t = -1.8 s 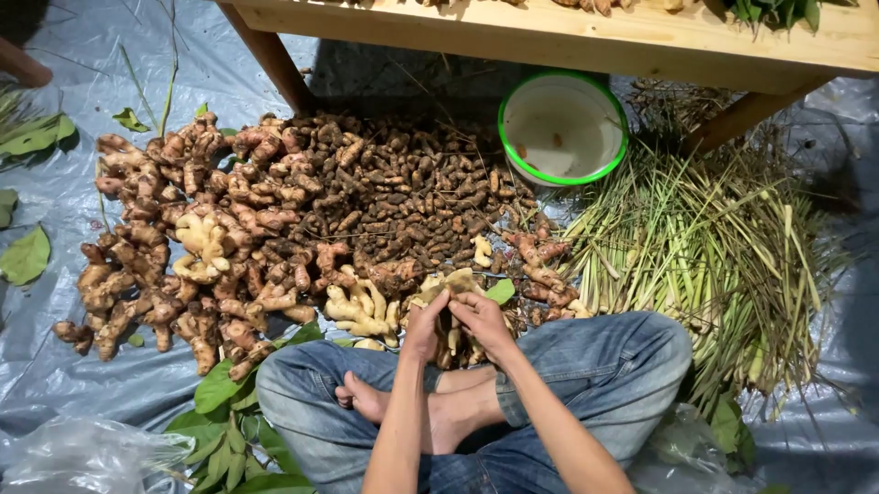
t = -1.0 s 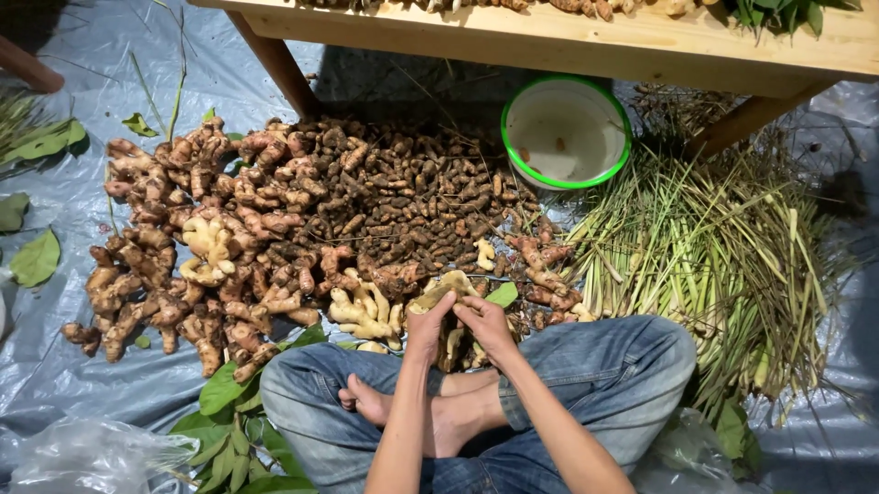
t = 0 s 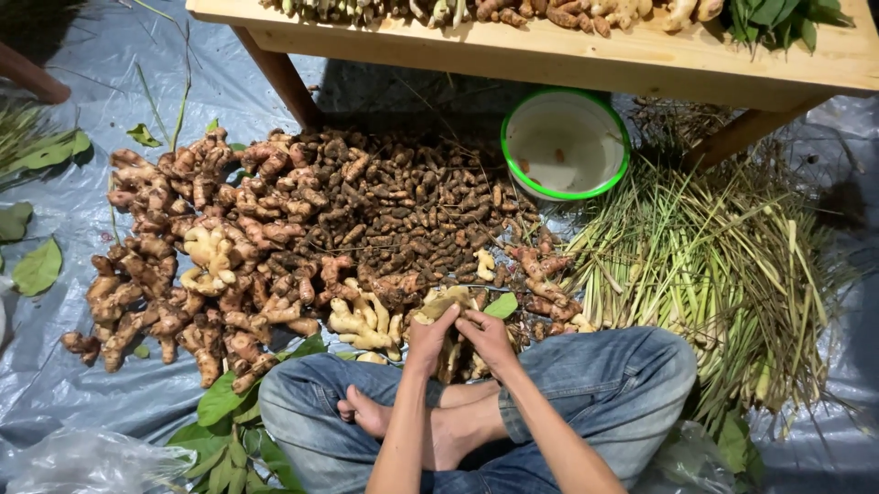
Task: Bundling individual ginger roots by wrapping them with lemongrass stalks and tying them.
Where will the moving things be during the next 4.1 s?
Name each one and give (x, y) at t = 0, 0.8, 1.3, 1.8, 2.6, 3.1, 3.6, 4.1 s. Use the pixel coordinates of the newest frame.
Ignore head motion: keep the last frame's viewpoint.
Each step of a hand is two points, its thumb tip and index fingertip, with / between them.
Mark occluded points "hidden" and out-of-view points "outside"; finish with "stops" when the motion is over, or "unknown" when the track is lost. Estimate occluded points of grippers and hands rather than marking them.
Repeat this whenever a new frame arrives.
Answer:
stained olive-brown cloth: (442, 306) (453, 299) (441, 303) (442, 304) (443, 301) (444, 302) (470, 283) (473, 286)
small turmeric root: (463, 312) (458, 305) (463, 305) (466, 306) (467, 307) (464, 308) (472, 293) (477, 296)
left hand: (454, 308)/(447, 304) (448, 282)/(448, 294) (461, 306)/(452, 296) (464, 307)/(449, 293) (459, 306)/(448, 294) (454, 302)/(445, 294) (468, 287)/(478, 297) (463, 295)/(471, 289)
right hand: (456, 321)/(454, 314) (457, 316)/(454, 311) (458, 315)/(456, 313) (460, 318)/(464, 306) (459, 317)/(466, 311) (461, 319)/(473, 312) (466, 302)/(471, 283) (474, 309)/(476, 288)

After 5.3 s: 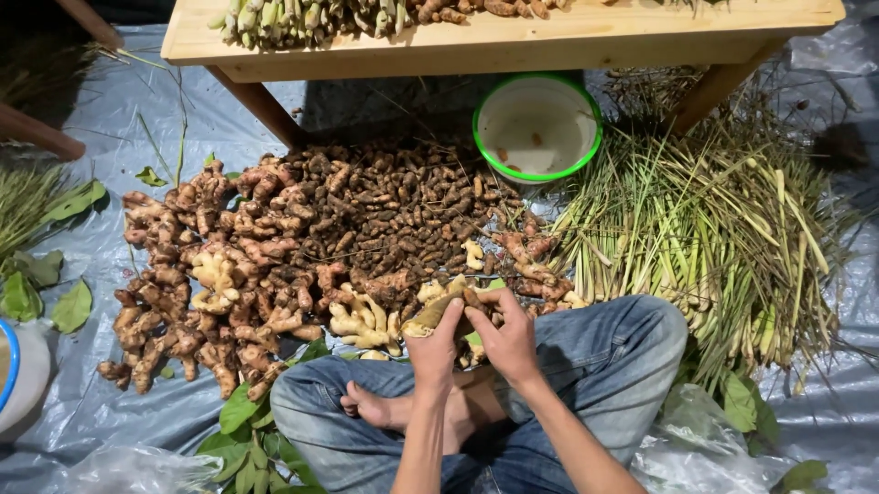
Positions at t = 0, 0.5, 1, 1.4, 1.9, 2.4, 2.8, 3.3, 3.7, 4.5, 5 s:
stained olive-brown cloth: (437, 309) (451, 299) (464, 289) (467, 295) (465, 312) (460, 310) (445, 302) (442, 304) (449, 296) (444, 303) (441, 302)
small turmeric root: (471, 298) (468, 300) (459, 303) (463, 309) (482, 283) (479, 297) (466, 304) stops
left hand: (464, 301)/(453, 294) (456, 308)/(458, 290) (441, 312)/(461, 281) (436, 309)/(468, 280) (435, 311)/(473, 285) (430, 309)/(464, 285) (460, 312)/(464, 292) (461, 307)/(462, 299) stops
right hand: (464, 313)/(474, 303) (469, 316)/(468, 304) (461, 318)/(461, 307) (468, 322)/(467, 308) (486, 293)/(486, 287) (478, 311)/(483, 295) (478, 314)/(473, 316) (472, 318)/(470, 313) (479, 308)/(473, 326) (470, 313)/(464, 311) (478, 308)/(471, 329)

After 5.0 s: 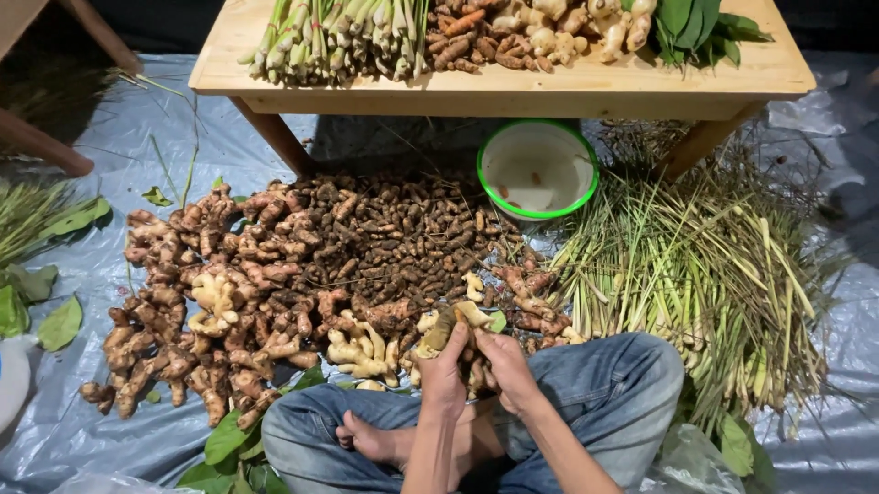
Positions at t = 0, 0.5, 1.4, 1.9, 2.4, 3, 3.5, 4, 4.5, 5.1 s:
stained olive-brown cloth: (445, 327) (445, 324) (449, 311) (445, 304) (441, 304) (429, 224) (434, 182) (427, 148) (434, 142) (441, 124)
small turmeric root: (466, 325) (463, 323) (458, 308) (464, 310) (465, 305) (480, 214) (479, 136) (451, 129) (452, 96) (461, 90)
left hand: (464, 327)/(463, 318) (442, 312)/(458, 319) (459, 317)/(464, 304) (443, 309)/(456, 294) (456, 303)/(459, 289) (405, 213)/(417, 198) (388, 165)/(427, 148) (376, 122)/(422, 103) (387, 123)/(427, 111) (441, 101)/(449, 93)
right hand: (479, 333)/(472, 354) (477, 332)/(469, 343) (474, 325)/(482, 338) (479, 327)/(477, 313) (469, 326)/(467, 304) (489, 224)/(482, 219) (493, 150)/(487, 149) (451, 132)/(449, 131) (462, 110)/(465, 103) (454, 110)/(456, 82)

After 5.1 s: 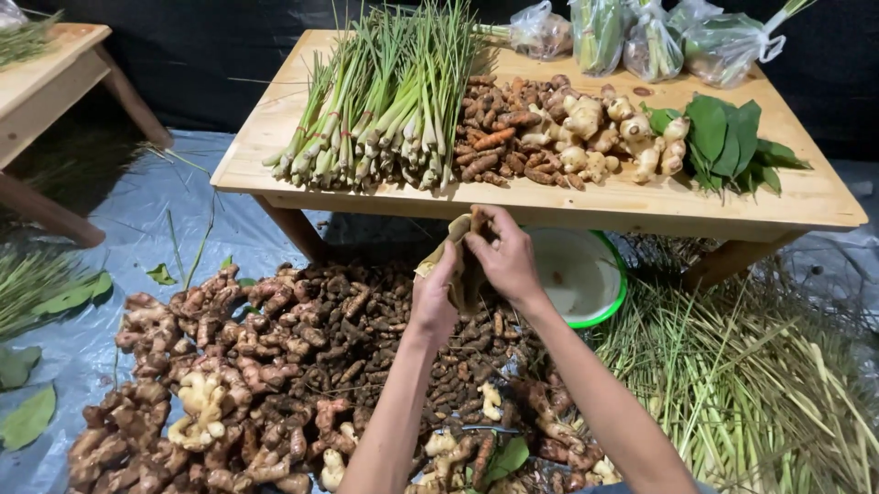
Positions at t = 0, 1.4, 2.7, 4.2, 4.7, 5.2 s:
stained olive-brown cloth: (455, 258) (434, 282) (449, 437) (428, 407) (364, 395) (329, 427)
small turmeric root: (477, 220) (493, 194) hidden hidden hidden hidden
thin lemongrass stalk: hidden hidden hidden (428, 409) (441, 410) (492, 438)
left hand: (456, 239)/(464, 225) (393, 247)/(422, 248) (424, 414)/(445, 407) (395, 385)/(420, 374) (322, 381)/(345, 362) (312, 412)/(322, 398)
right hand: (468, 236)/(471, 208) (498, 240)/(485, 227) (634, 386)/(633, 390) (510, 461)/(510, 448) (570, 442)/(567, 432) (598, 431)/(592, 431)

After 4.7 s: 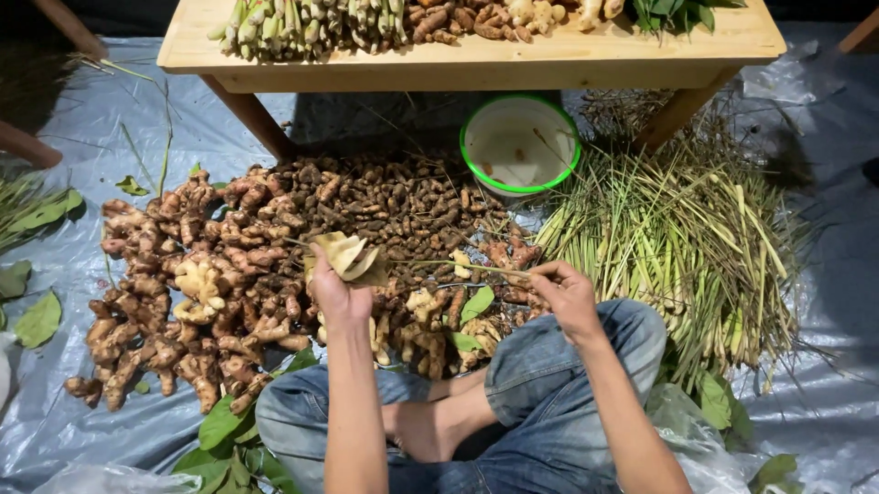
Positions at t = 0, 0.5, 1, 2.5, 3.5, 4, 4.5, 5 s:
stained olive-brown cloth: (350, 259) (322, 293) (465, 275) (356, 257) (443, 285) (447, 289) (448, 274) (444, 274)
thin lemongrass stalk: (419, 262) (467, 287) (421, 264) (415, 278) (422, 228) (418, 244) (411, 247) (411, 239)
left hand: (310, 246)/(329, 233) (305, 278)/(312, 271) (451, 268)/(458, 278) (318, 237)/(332, 234) (435, 261)/(441, 276) (437, 262)/(439, 278) (445, 264)/(436, 273) (436, 261)/(442, 264)
right hand: (532, 276)/(530, 269) (557, 269)/(553, 271) (495, 286)/(484, 296) (523, 304)/(520, 317) (465, 314)/(467, 332) (468, 302)/(463, 318) (459, 294)/(465, 283) (454, 296)/(467, 307)

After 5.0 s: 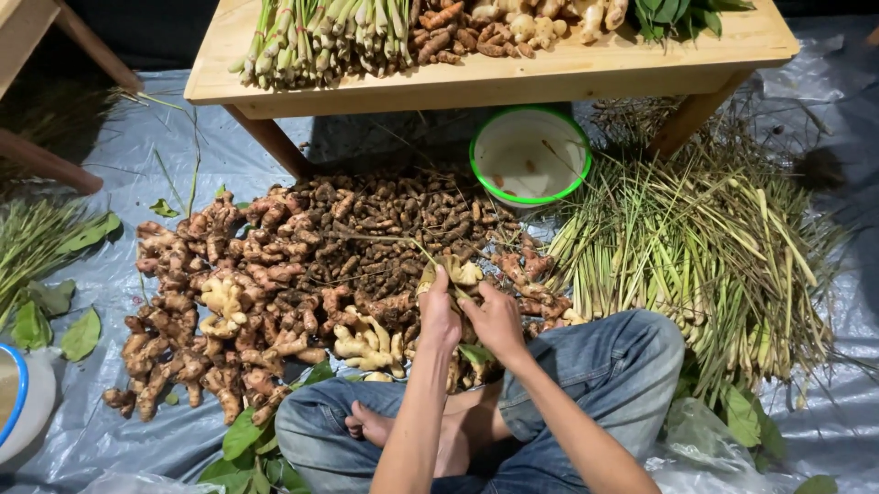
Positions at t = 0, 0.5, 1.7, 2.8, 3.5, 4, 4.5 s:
stained olive-brown cloth: (450, 279) (417, 265) (345, 231) (341, 152) (373, 153) (396, 170) (422, 245)
thin lemongrass stalk: (416, 246) (405, 253) (447, 250) outside outside outside hidden
left hand: (442, 267)/(449, 269) (394, 239)/(407, 242) (305, 212)/(322, 208) (293, 130)/(331, 121) (332, 125)/(370, 124) (354, 146)/(388, 145) (394, 218)/(414, 219)
right hand: (459, 300)/(472, 312) (478, 309)/(473, 303) (556, 271)/(550, 267) outside/(485, 2) (413, 39)/(419, 34) (413, 40)/(407, 19) (560, 181)/(554, 177)

